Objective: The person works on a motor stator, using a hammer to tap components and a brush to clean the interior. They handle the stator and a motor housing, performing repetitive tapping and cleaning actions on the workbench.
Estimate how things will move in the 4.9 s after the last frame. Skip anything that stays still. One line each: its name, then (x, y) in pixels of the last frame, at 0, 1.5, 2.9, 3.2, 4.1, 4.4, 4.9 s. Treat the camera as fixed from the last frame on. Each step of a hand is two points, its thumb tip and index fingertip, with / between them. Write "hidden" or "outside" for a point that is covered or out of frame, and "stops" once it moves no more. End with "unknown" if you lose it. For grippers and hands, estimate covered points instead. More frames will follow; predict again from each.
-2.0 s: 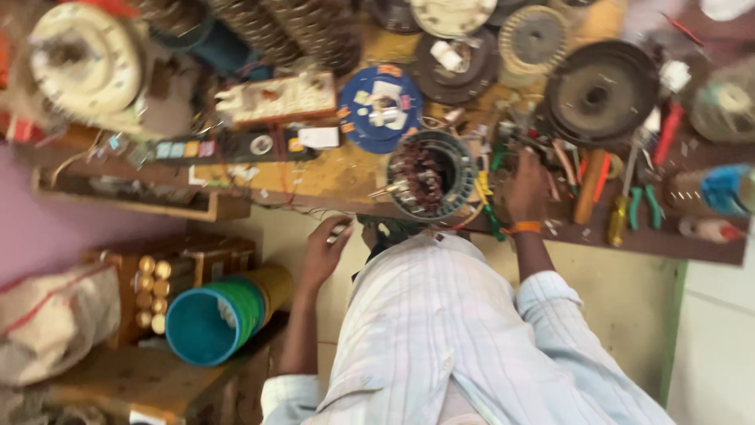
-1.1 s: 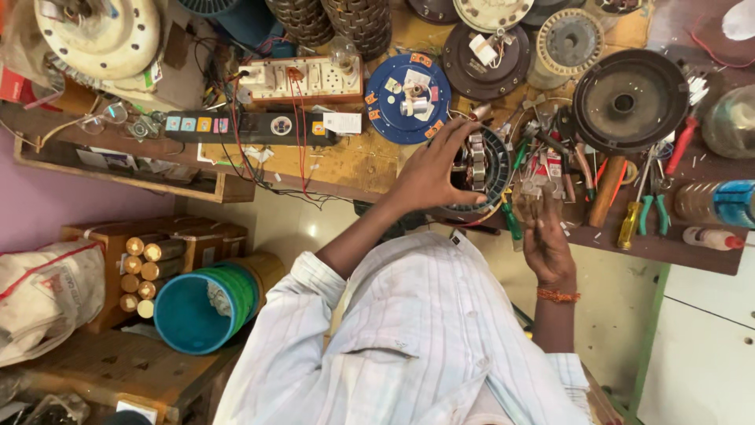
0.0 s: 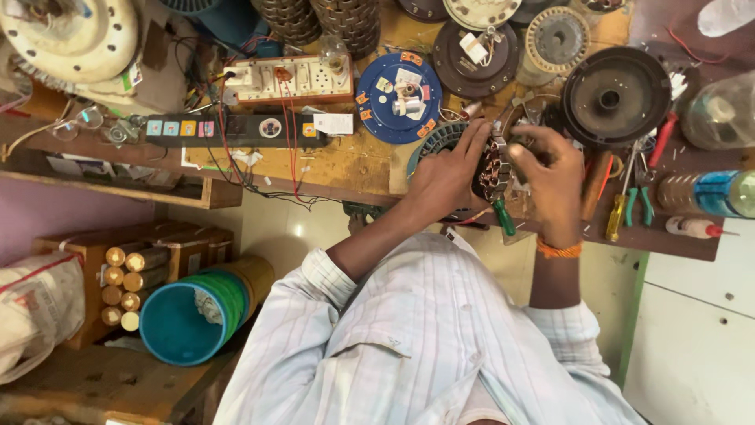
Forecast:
copper-wound motor stator with shaft: (493, 169) (504, 168) (478, 152) (477, 164) (470, 166) (469, 158) (471, 160)
small dark piece of sandpaper: (519, 141) (529, 204) (508, 179) (504, 183) (498, 183) (496, 162) (501, 157)
left hand: (485, 210)/(482, 123) (499, 209)/(497, 119) (478, 152)/(469, 116) (479, 158)/(473, 127) (464, 222)/(459, 135) (477, 212)/(465, 121) (475, 209)/(462, 121)
right hand: (513, 155)/(517, 140) (528, 163)/(534, 162) (493, 178)/(500, 174) (493, 181)/(498, 175) (485, 180)/(493, 174) (484, 160)/(493, 153) (485, 156)/(493, 152)

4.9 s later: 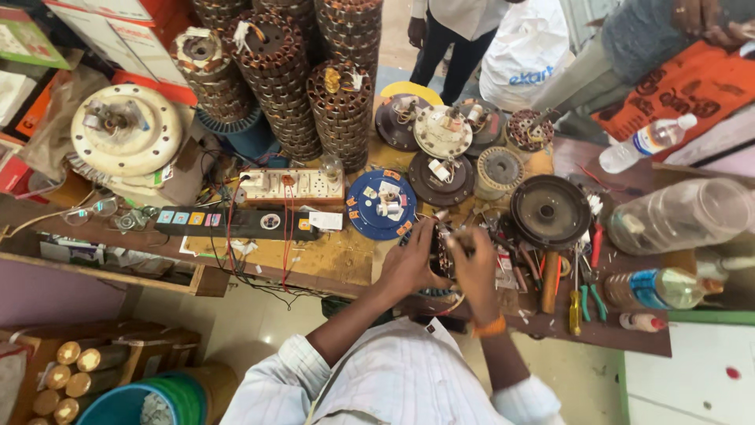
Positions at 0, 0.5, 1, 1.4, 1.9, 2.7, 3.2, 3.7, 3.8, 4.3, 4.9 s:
copper-wound motor stator with shaft: (441, 251) (445, 244) (446, 242) (449, 251) (446, 247) (447, 247) (446, 243) (451, 241) (451, 245) (446, 239) (436, 237)
small dark piece of sandpaper: (461, 242) (467, 231) (469, 240) (463, 235) hidden hidden hidden (502, 261) (507, 262) (508, 258) (518, 257)
left hand: (446, 288)/(429, 216) (453, 282)/(428, 210) (454, 281)/(430, 210) (444, 292)/(447, 221) (453, 286)/(432, 210) (451, 286)/(436, 217) (451, 284)/(430, 224) (450, 282)/(438, 220) (451, 282)/(436, 218) (450, 278)/(430, 213) (447, 273)/(423, 225)
right hand: (449, 241)/(455, 238) (457, 230)/(458, 226) (462, 236)/(461, 233) (455, 233)/(458, 230) (557, 227)/(558, 224) (547, 253)/(539, 251) (470, 275)/(470, 261) (496, 265)/(495, 252) (500, 262)/(500, 249) (502, 261)/(501, 248) (510, 260)/(509, 247)

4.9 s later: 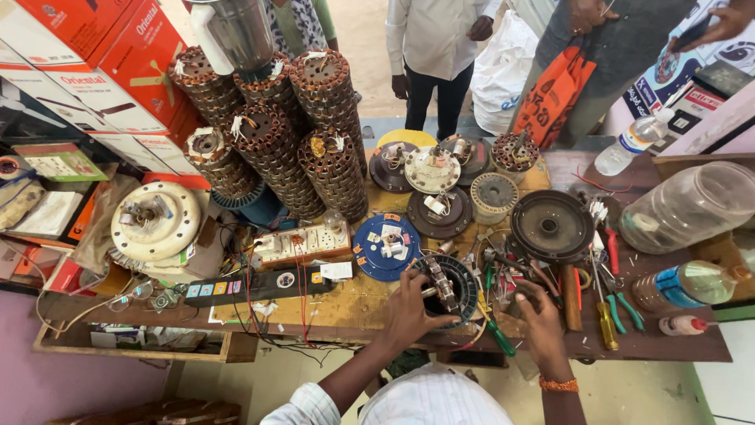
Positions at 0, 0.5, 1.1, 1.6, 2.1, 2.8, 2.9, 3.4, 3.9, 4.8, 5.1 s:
small dark piece of sandpaper: (527, 292) (527, 296) (508, 294) (506, 294) (504, 292) (569, 279) (574, 283) outside (744, 285) (718, 226) hidden
left hand: (458, 318)/(425, 274) (456, 320)/(423, 262) (454, 320)/(425, 263) (457, 321)/(424, 258) (449, 321)/(427, 260) (443, 326)/(433, 263) (442, 327)/(433, 265) (442, 327)/(433, 264) (442, 329)/(428, 264) (441, 319)/(423, 261) (440, 319)/(424, 260)
right hand: (520, 295)/(516, 282) (519, 299)/(516, 286) (503, 297)/(498, 285) (502, 297)/(497, 285) (501, 297)/(496, 285) (574, 279)/(564, 270) (581, 280)/(571, 275) outside (725, 275)/outside (752, 210)/(732, 189) (692, 274)/(677, 258)

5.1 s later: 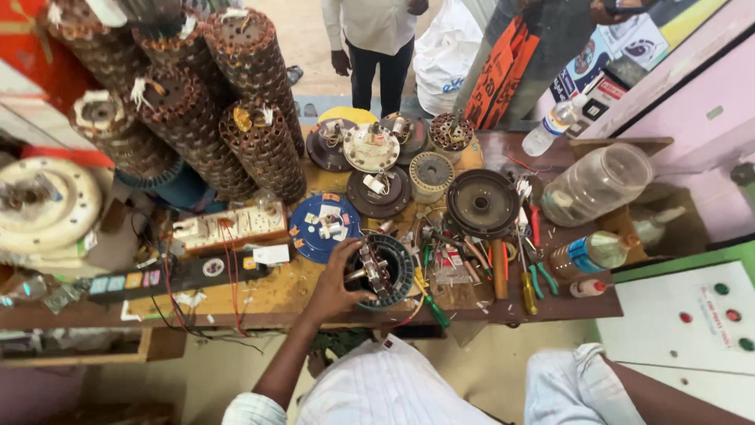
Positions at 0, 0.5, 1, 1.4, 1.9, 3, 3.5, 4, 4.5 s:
copper-wound motor stator with shaft: (374, 267) (368, 270) (370, 267) (372, 272) (392, 270) (372, 268) (378, 269) (379, 272) (385, 269)
small dark piece of sandpaper: hidden hidden hidden hidden hidden (389, 244) (397, 269) (398, 263) (389, 241)
left hand: (375, 296)/(357, 238) (371, 299)/(357, 238) (373, 299)/(360, 240) (368, 298)/(361, 240) (396, 313)/(379, 245) (386, 303)/(354, 236) (388, 301)/(359, 240) stops
right hand: (596, 242)/(585, 228) (417, 276)/(412, 278) (411, 297)/(405, 291) (448, 294)/(450, 287) (445, 299)/(443, 289) (380, 250)/(382, 241) (386, 265)/(393, 260) (385, 258)/(390, 256) (385, 254)/(389, 249)

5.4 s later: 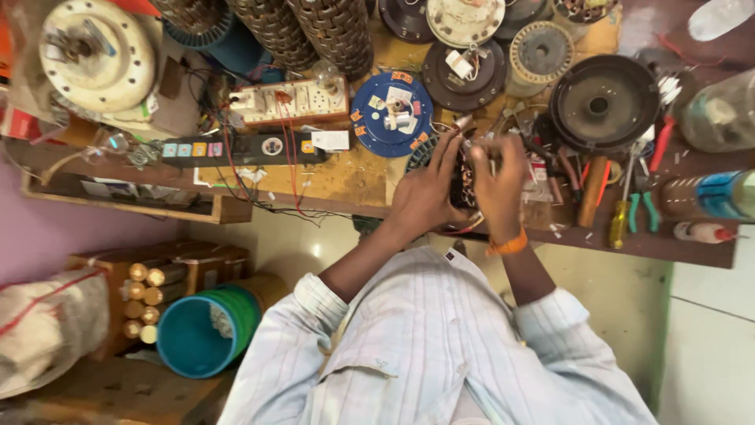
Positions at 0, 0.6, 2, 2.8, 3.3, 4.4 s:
small dark piece of sandpaper: (488, 153) (491, 181) (488, 181) (492, 170) (500, 177) (499, 140)
right hand: (479, 158)/(485, 158) (479, 181)/(484, 181) (475, 179)/(482, 173) (477, 168)/(482, 160) (486, 175)/(495, 171) (485, 146)/(492, 145)

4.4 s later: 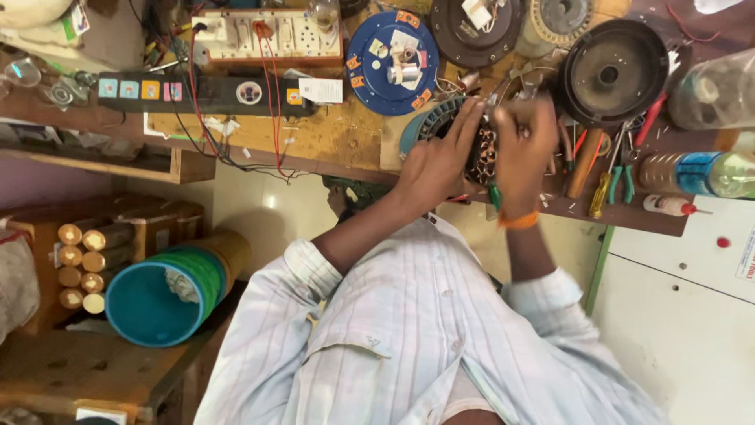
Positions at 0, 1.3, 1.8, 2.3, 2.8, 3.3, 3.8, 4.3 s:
copper-wound motor stator with shaft: (483, 149) (488, 143) (481, 152) (484, 149) (487, 148) (482, 132) (479, 141) (480, 142)
small dark piece of sandpaper: (512, 117) (510, 162) (502, 124) (512, 131) (515, 151) (511, 141) (496, 109) (504, 124)
left hand: (472, 190)/(468, 103) (483, 188)/(477, 94) (479, 193)/(478, 102) (479, 190)/(477, 98) (476, 191)/(490, 107) (480, 177)/(470, 88) (484, 184)/(474, 93) (480, 182)/(469, 96)
right hand: (496, 122)/(504, 122) (501, 144)/(512, 145) (490, 142)/(500, 142) (499, 139)/(510, 141) (504, 137)/(514, 137) (494, 134)/(504, 135) (486, 124)/(496, 121) (494, 120)/(502, 120)

